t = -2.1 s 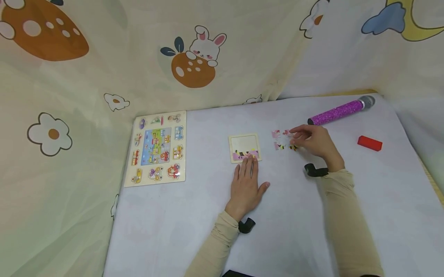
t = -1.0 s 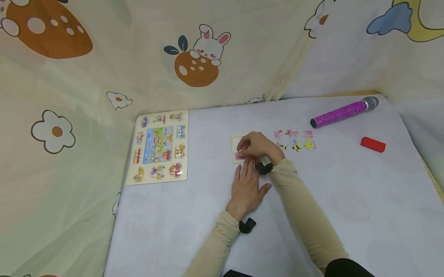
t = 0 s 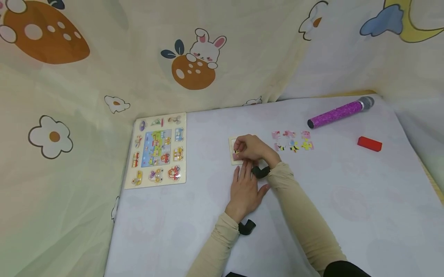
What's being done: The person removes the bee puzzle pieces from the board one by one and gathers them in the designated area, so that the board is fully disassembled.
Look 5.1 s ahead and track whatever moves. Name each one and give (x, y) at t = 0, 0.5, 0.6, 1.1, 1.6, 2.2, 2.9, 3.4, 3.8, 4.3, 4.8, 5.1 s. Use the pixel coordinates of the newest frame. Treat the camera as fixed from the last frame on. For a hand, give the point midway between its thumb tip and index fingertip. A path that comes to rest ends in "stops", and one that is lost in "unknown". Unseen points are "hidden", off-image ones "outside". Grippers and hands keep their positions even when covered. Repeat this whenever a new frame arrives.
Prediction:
pink bee puzzle corner piece: (237, 155) (254, 149) (259, 147) (274, 146) (282, 154) (283, 158) stops
pink and black bee puzzle piece: (245, 156) (245, 156) (245, 156) (245, 156) (245, 156) (245, 156) (245, 156) (245, 156) (245, 156) (244, 157) (247, 151) (257, 144)
right hand: (237, 154) (254, 145) (260, 144) (277, 145) (288, 155) (286, 160) (286, 158) (259, 151) (249, 155) (248, 158) (250, 152) (260, 144)

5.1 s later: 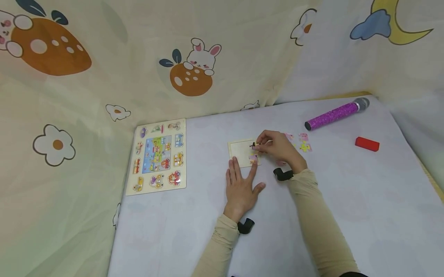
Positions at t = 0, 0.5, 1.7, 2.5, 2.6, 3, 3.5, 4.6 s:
pink and black bee puzzle piece: (255, 147) (278, 149) (298, 159) stops
right hand: (258, 146) (282, 145) (303, 160) (296, 157) (290, 156) (262, 157) (255, 159) (255, 159)

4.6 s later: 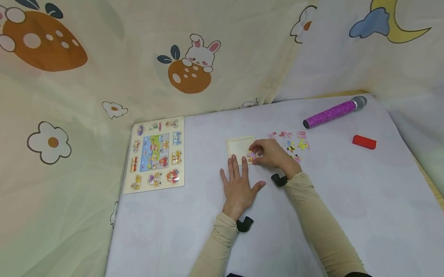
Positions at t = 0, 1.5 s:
pink bee puzzle corner piece: (253, 155) (311, 156)
right hand: (253, 157) (313, 157)

